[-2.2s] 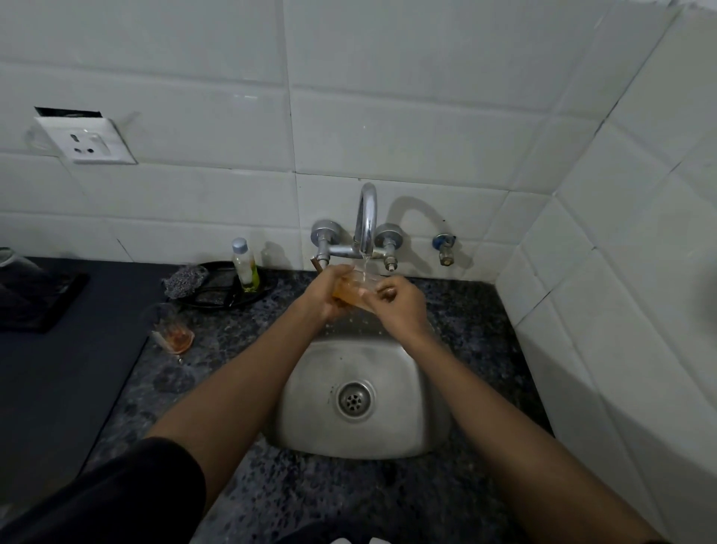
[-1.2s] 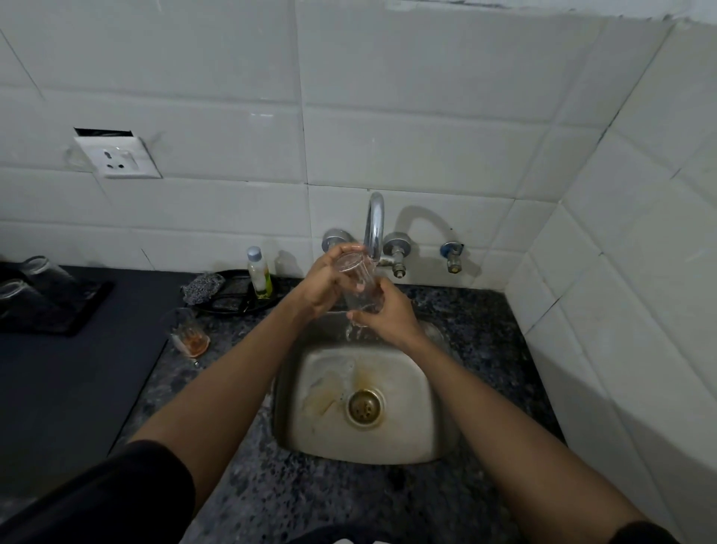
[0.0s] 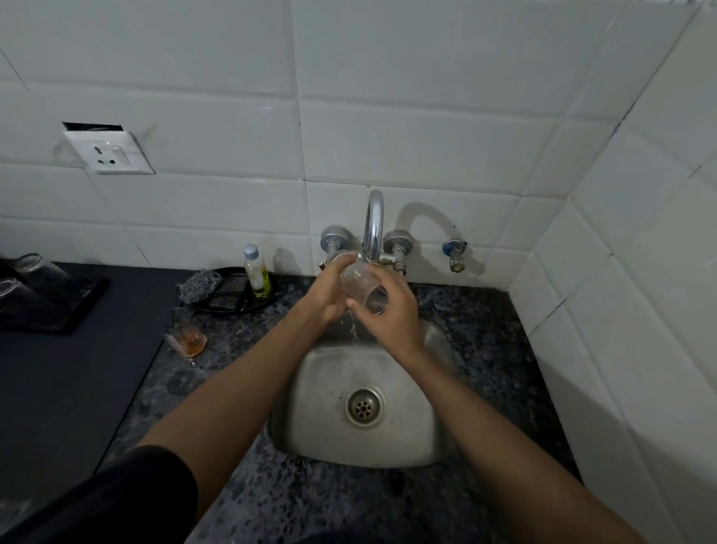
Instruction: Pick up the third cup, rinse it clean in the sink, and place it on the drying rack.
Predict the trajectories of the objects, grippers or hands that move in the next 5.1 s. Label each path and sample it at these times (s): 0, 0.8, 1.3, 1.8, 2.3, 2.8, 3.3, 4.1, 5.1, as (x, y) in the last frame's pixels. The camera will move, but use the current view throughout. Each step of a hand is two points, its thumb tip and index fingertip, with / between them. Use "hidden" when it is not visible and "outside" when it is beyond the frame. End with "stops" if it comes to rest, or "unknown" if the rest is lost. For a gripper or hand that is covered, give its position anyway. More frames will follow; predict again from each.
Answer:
tall ribbed clear glass: (364, 286) (364, 289) (364, 289) (362, 291) (364, 289) (366, 286) (361, 290) (365, 293) (380, 301)
left hand: (360, 257)/(374, 265) (357, 252)/(374, 268) (360, 259)/(377, 268) (358, 256)/(376, 267) (357, 260)/(362, 270) (360, 259)/(366, 270) (364, 261)/(371, 272) (362, 265)/(369, 269) (367, 306)/(375, 273)
right hand: (352, 299)/(368, 266) (356, 310)/(362, 272) (350, 307)/(367, 268) (352, 306)/(362, 269) (362, 304)/(370, 269) (366, 306)/(371, 270) (357, 315)/(356, 283) (360, 291)/(370, 280) (369, 308)/(382, 291)

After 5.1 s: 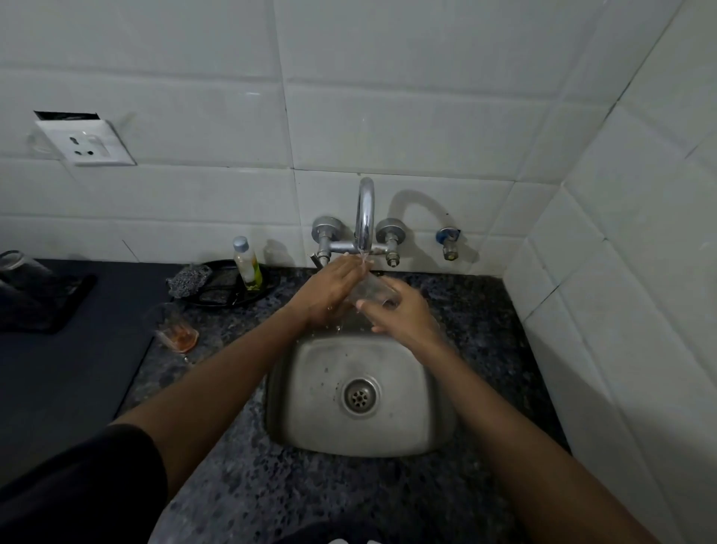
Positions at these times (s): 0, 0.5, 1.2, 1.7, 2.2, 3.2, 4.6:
tall ribbed clear glass: (373, 292) (375, 288) (372, 296) (378, 290) (378, 290) (376, 296) (353, 293)
left hand: (360, 297)/(367, 263) (358, 288)/(367, 261) (357, 290)/(369, 266) (358, 293)/(370, 263) (361, 297)/(370, 263) (369, 295)/(372, 268) (351, 280)/(367, 285)
right hand: (362, 300)/(374, 282) (360, 298)/(377, 272) (367, 278)/(369, 285) (365, 295)/(380, 278) (361, 301)/(377, 277) (365, 293)/(383, 282) (362, 312)/(347, 295)

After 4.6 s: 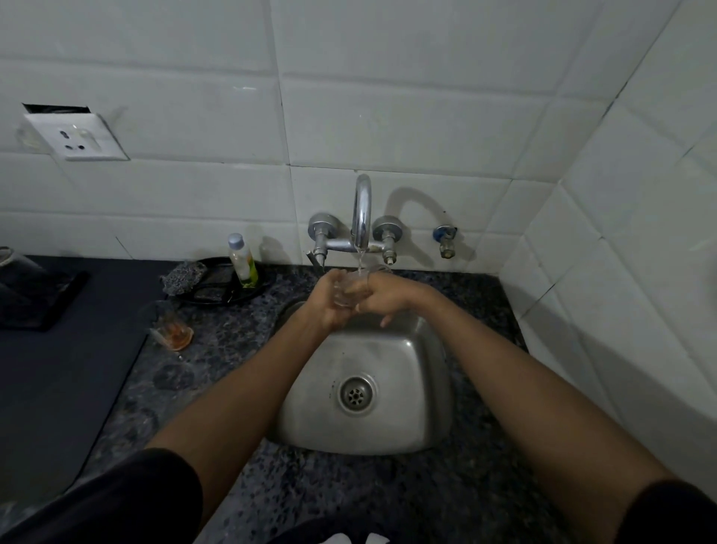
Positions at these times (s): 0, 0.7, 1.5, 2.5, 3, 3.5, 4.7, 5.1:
tall ribbed clear glass: (350, 290) (351, 286) (355, 287) (353, 293) (352, 292) (353, 291) (351, 301) (352, 311)
left hand: (347, 278)/(363, 282) (351, 274)/(370, 281) (351, 274)/(370, 283) (347, 274)/(371, 289) (347, 277)/(366, 289) (343, 272)/(367, 286) (335, 279)/(360, 291) (348, 273)/(344, 285)
right hand: (358, 309)/(344, 293) (361, 295)/(358, 290) (352, 308)/(353, 289) (361, 302)/(352, 292) (360, 302)/(348, 289) (362, 309)/(353, 292) (360, 285)/(364, 281) (340, 311)/(347, 313)

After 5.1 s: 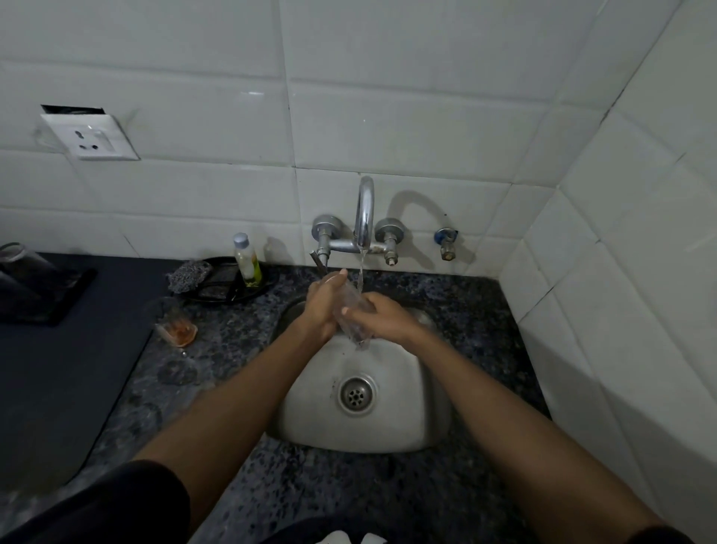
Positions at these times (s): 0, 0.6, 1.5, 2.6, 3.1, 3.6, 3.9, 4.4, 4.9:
tall ribbed clear glass: (354, 311) (354, 299) (359, 293) (359, 290) (360, 297) (360, 306) (331, 318) (151, 329) (13, 284)
left hand: (350, 273)/(346, 285) (326, 267)/(315, 272) (323, 262)/(325, 266) (322, 275)/(325, 265) (328, 283)/(326, 261) (332, 309)/(315, 281) (286, 329)/(274, 309) (127, 372)/(107, 359) (43, 345)/outside
right hand: (342, 310)/(349, 313) (341, 310)/(360, 291) (345, 306)/(361, 279) (340, 301)/(364, 276) (340, 308)/(365, 281) (341, 318)/(367, 293) (312, 335)/(334, 304) (128, 350)/(158, 311) outside/(24, 274)

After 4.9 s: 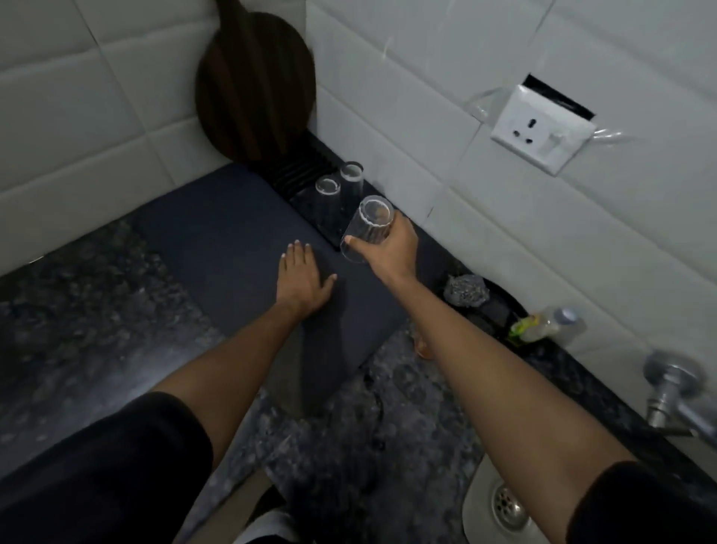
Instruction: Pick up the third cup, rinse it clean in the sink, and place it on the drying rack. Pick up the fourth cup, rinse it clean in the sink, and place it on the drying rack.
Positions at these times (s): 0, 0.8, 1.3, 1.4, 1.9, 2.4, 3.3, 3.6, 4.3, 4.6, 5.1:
tall ribbed clear glass: (367, 229) (372, 194) (366, 194) stops
small glass with orange residue: (423, 342) (423, 342) (423, 342) (423, 342) (423, 342) (423, 342) (544, 455) (652, 498) (701, 494) (704, 496) (707, 497)
chrome tap lever handle: (668, 427) (668, 427) (668, 427) (668, 427) (668, 427) (668, 427) (668, 427) (668, 427) (678, 435) (683, 437) (686, 439)
left hand: (333, 275)/(303, 245) (333, 264)/(303, 238) (334, 264)/(303, 238) (334, 264)/(303, 238) (333, 266)/(302, 240) (395, 345)/(382, 313) (521, 417)/(507, 397) (669, 470)/(646, 428) (675, 426)/(649, 429) (675, 424)/(647, 429) (668, 421)/(641, 425)
right hand: (345, 240)/(375, 221) (355, 206)/(379, 191) (349, 206)/(373, 191) (350, 206)/(374, 191) (367, 221)/(394, 197) (425, 315)/(442, 305) (532, 470)/(561, 449) (643, 516)/(678, 497) (694, 509)/outside (694, 513)/outside (693, 516)/outside

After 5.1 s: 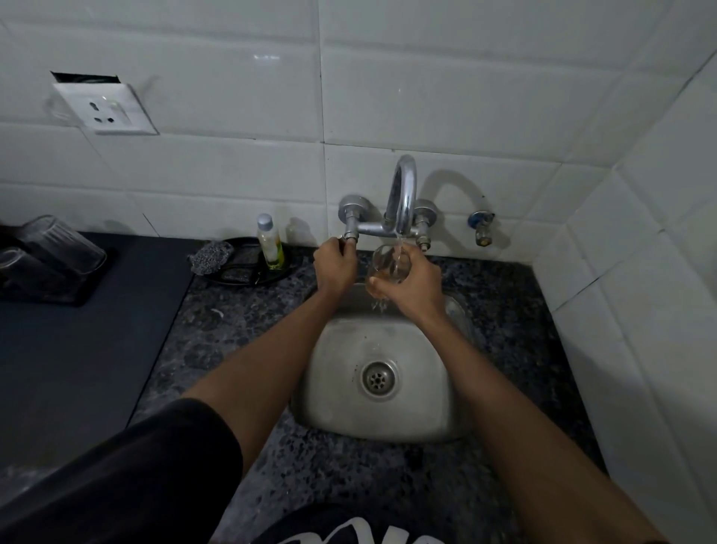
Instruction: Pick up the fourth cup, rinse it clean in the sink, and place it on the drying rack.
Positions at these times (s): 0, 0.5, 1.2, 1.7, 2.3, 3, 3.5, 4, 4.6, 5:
left hand: (350, 241)/(346, 256) (376, 263)/(393, 266) (383, 250)/(401, 261) (379, 252)/(401, 266) (392, 253)/(401, 259) (396, 247)/(404, 253) (383, 252)/(398, 261) (381, 244)/(402, 255) (389, 257)/(404, 270) (388, 252)/(402, 266)
right hand: (372, 284)/(391, 254) (391, 293)/(386, 272) (387, 279)/(377, 265) (386, 289)/(377, 278) (388, 274)/(381, 265) (385, 276)/(375, 260) (380, 273)/(370, 265) (396, 290)/(381, 279) (382, 268)/(373, 272) (383, 264)/(374, 270)

